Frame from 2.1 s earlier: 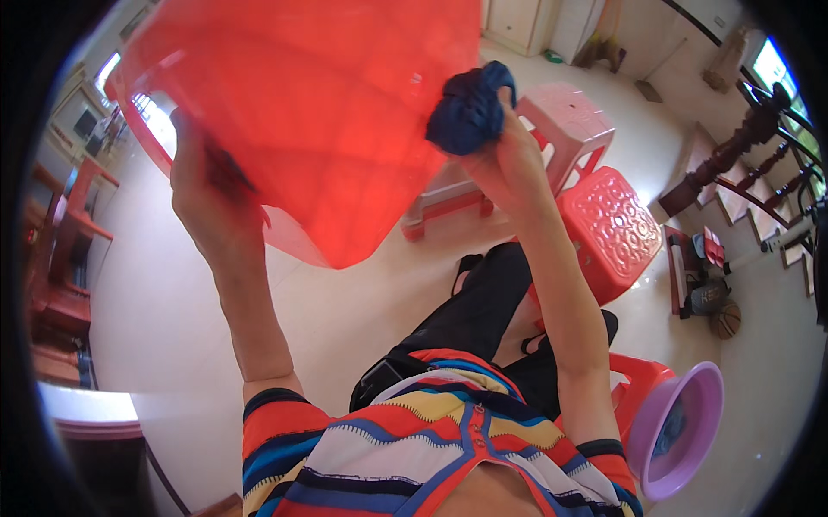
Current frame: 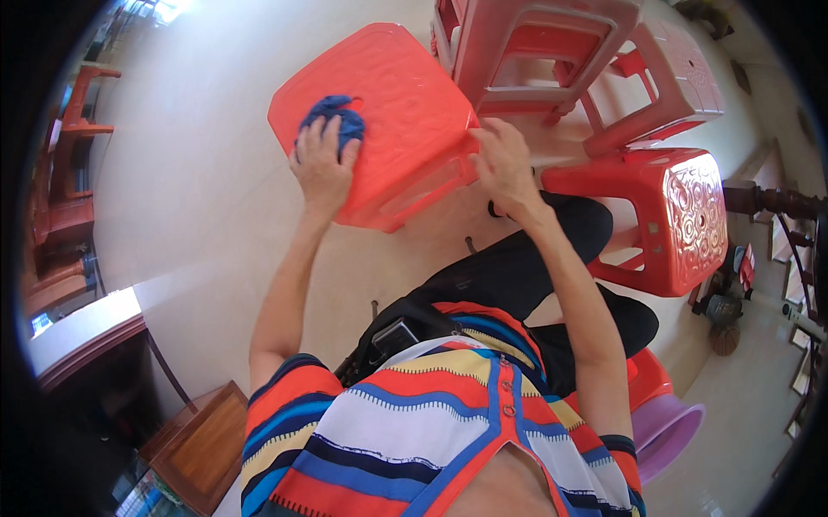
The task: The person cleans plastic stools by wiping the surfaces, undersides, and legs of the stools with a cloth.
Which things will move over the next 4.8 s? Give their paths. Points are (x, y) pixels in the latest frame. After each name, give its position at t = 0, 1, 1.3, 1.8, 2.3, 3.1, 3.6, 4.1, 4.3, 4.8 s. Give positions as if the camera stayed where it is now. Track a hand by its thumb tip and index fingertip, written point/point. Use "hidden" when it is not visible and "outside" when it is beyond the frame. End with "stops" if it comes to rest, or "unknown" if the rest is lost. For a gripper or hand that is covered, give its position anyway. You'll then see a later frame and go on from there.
red plastic stool: (382, 129) (388, 130) (386, 127) (401, 136) (401, 136) (338, 130) (315, 122) stops
blue cloth: (333, 123) (294, 88) (401, 96) (457, 122) (568, 210) (575, 225) (685, 211) (689, 222) stops
pale pink plastic stool: (653, 88) (653, 88) (653, 88) (653, 88) (653, 88) (653, 88) (653, 88) (653, 88) (670, 92) (684, 95)
left hand: (355, 139)/(337, 116) (317, 98)/(302, 90) (414, 120)/(404, 103) (464, 142)/(461, 131) (564, 194)/(566, 199) (396, 122)/(397, 112) (543, 134)/(535, 127) (637, 50)/(631, 64) (633, 48)/(640, 64) (657, 40)/(670, 50)
right hand: (471, 157)/(470, 129) (444, 156)/(451, 120) (449, 145)/(457, 115) (494, 168)/(495, 153) (565, 208)/(570, 187) (596, 218)/(582, 196) (678, 211)/(697, 210) (680, 228)/(702, 226) (680, 236)/(702, 233) (680, 236)/(703, 231)

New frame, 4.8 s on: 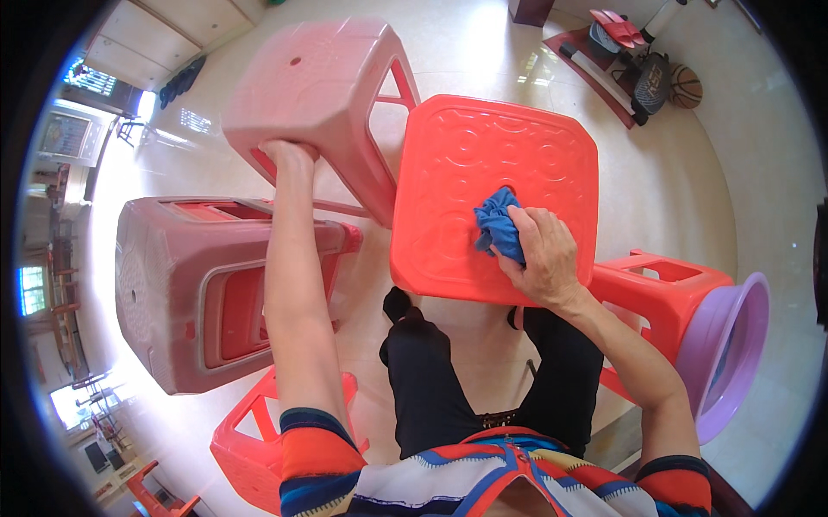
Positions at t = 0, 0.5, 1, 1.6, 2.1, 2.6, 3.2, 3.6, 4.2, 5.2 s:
blue cloth: (499, 224) (496, 220) (477, 311) (556, 457) (706, 418) (363, 485) (716, 336) (629, 457) (760, 137) (733, 22)
pale pink plastic stool: (326, 114) (319, 39) (608, 112) (546, 161) (582, 380) (567, 257) (574, 273) (561, 247) (636, 362) (622, 333)
left hand: (255, 123)/(276, 94) (202, 53)/(242, 24) (147, 67)/(253, 0) (349, 219)/(365, 194) (232, 246)/(270, 179) (246, 123)/(320, 99) (254, 141)/(315, 95) (249, 104)/(281, 89) (673, 304)/(513, 288) (656, 335)/(501, 322)
right hand: (506, 246)/(516, 208) (500, 240)/(513, 204) (482, 328)/(494, 302) (564, 464)/(592, 425) (682, 432)/(771, 377) (396, 478)/(396, 490) (723, 345)/(771, 267) (622, 465)/(698, 426) unknown

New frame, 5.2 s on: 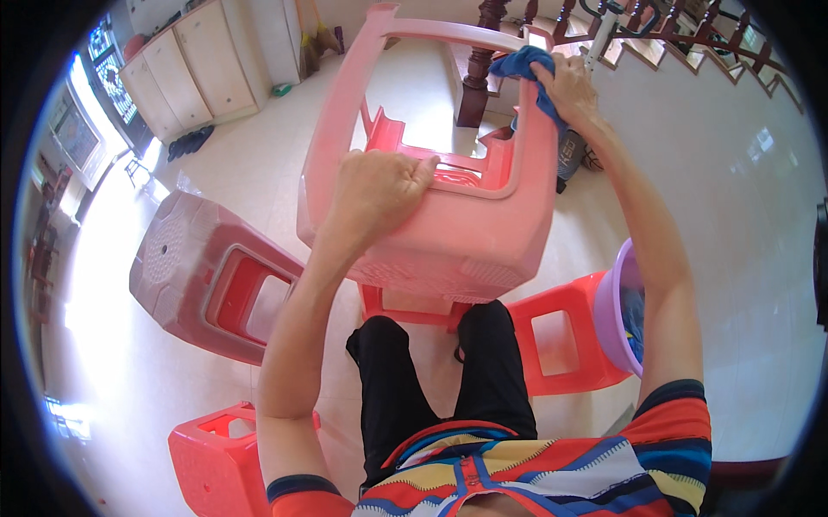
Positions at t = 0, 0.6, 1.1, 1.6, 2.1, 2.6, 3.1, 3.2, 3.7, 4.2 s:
blue cloth: (530, 74) (399, 30) (299, 175) (429, 31) (539, 94) (526, 231) (506, 204) (492, 181) (428, 215) (443, 228)
pale pink plastic stool: (433, 168) (409, 168) (410, 170) (427, 174) (441, 168) (463, 164) (503, 179) (504, 183) (430, 177) (437, 189)
left hand: (437, 157)/(401, 184) (449, 168)/(425, 194) (449, 166)/(430, 187) (439, 158)/(418, 183) (427, 152)/(398, 170) (526, 164)/(485, 150) (410, 87)/(411, 96) (378, 90)/(391, 100) (293, 156)/(331, 158) (336, 149)/(325, 128)
right hand: (534, 66)/(552, 57) (382, 26)/(390, 11) (300, 173)/(307, 143) (427, 25)/(430, 13) (546, 100)/(555, 80) (517, 237)/(516, 220) (504, 197)/(508, 171) (486, 184)/(496, 155) (432, 233)/(442, 192) (478, 260)/(469, 234)

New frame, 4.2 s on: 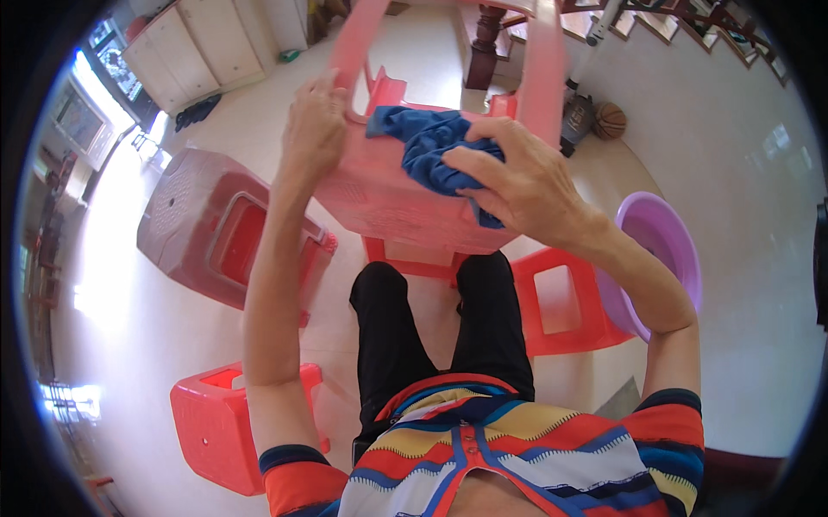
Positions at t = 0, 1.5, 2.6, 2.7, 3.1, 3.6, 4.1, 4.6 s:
blue cloth: (437, 153) (347, 14) (525, 153) (497, 149) (439, 166) (542, 64) (537, 151) (442, 58)
pale pink plastic stool: (437, 129) (413, 110) (442, 141) (437, 142) (447, 131) (457, 126) (458, 112) (483, 126)
left hand: (341, 91)/(331, 74) (451, 142)/(417, 145) (384, 84)/(383, 79) (384, 93)/(386, 80) (404, 112)/(388, 114) (430, 105)/(423, 93) (492, 103)/(445, 136) (343, 71)/(359, 106)
right hand: (472, 186)/(461, 156) (342, 15)/(343, 3) (522, 163)/(522, 135) (501, 153)/(506, 130) (452, 175)/(457, 146) (549, 67)/(565, 63) (546, 134)/(536, 130) (452, 48)/(464, 40)

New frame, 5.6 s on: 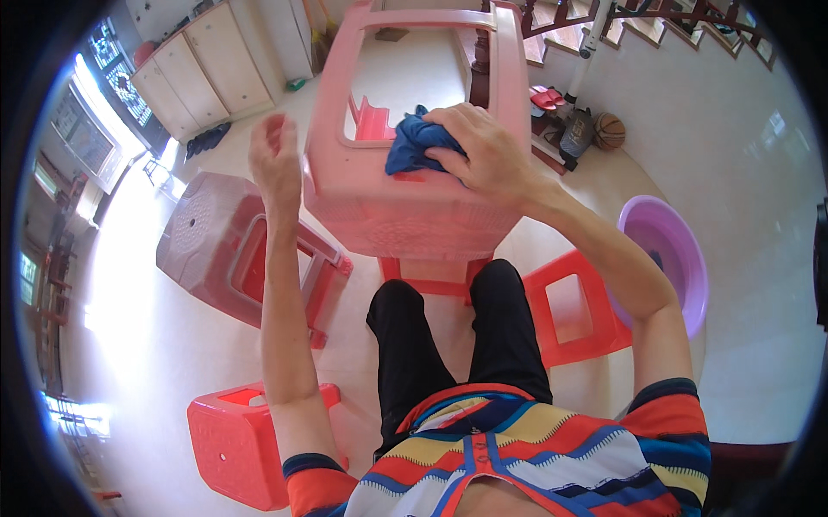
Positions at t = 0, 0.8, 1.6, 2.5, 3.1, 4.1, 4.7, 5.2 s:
blue cloth: (419, 143) (486, 20) (318, 85) (371, 163) (468, 133) (508, 107) (376, 132) (444, 161)
pale pink plastic stool: (417, 142) (404, 132) (389, 133) (420, 152) (422, 140) (432, 127) (445, 141) (423, 145)
left hand: (299, 120)/(298, 118) (399, 140)/(375, 163) (409, 141)/(392, 156) (317, 103)/(315, 107) (380, 125)/(362, 131) (446, 98)/(419, 131) (325, 134)/(347, 148) (306, 127)/(339, 145)
right hand: (433, 153)/(430, 122) (490, 21)/(505, 12) (318, 82)/(312, 73) (400, 185)/(393, 159) (485, 133)/(489, 106) (504, 109)/(502, 103) (415, 156)/(407, 121) (483, 180)/(483, 152)

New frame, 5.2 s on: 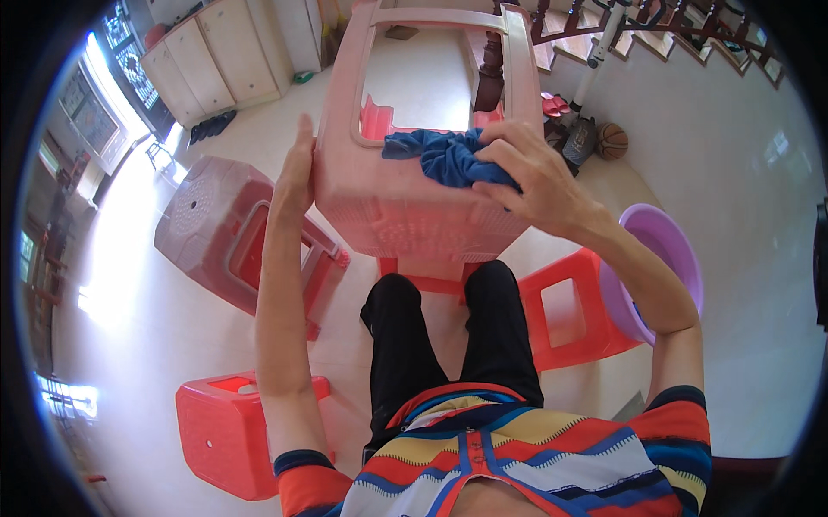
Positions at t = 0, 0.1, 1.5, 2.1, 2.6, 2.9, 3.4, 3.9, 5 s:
blue cloth: (450, 156) (431, 161) (491, 29) (492, 179) (502, 128) (423, 164) (421, 184) (524, 173) (435, 135)
pale pink plastic stool: (430, 142) (425, 143) (426, 139) (426, 148) (429, 156) (422, 158) (427, 156) (441, 146) (494, 143)
left hand: (316, 117)/(347, 137) (327, 118)/(345, 145) (344, 137)/(341, 143) (334, 136)/(339, 145) (334, 132)/(342, 142) (332, 130)/(343, 139) (336, 127)/(353, 137) (461, 127)/(444, 113) (363, 84)/(375, 85)
right hand: (487, 178)/(488, 151) (458, 185)/(462, 158) (488, 15)/(491, 5) (508, 192)/(500, 163) (511, 121)/(506, 98) (416, 173)/(415, 144) (428, 193)/(423, 165) (543, 175)/(548, 158) (443, 152)/(465, 101)

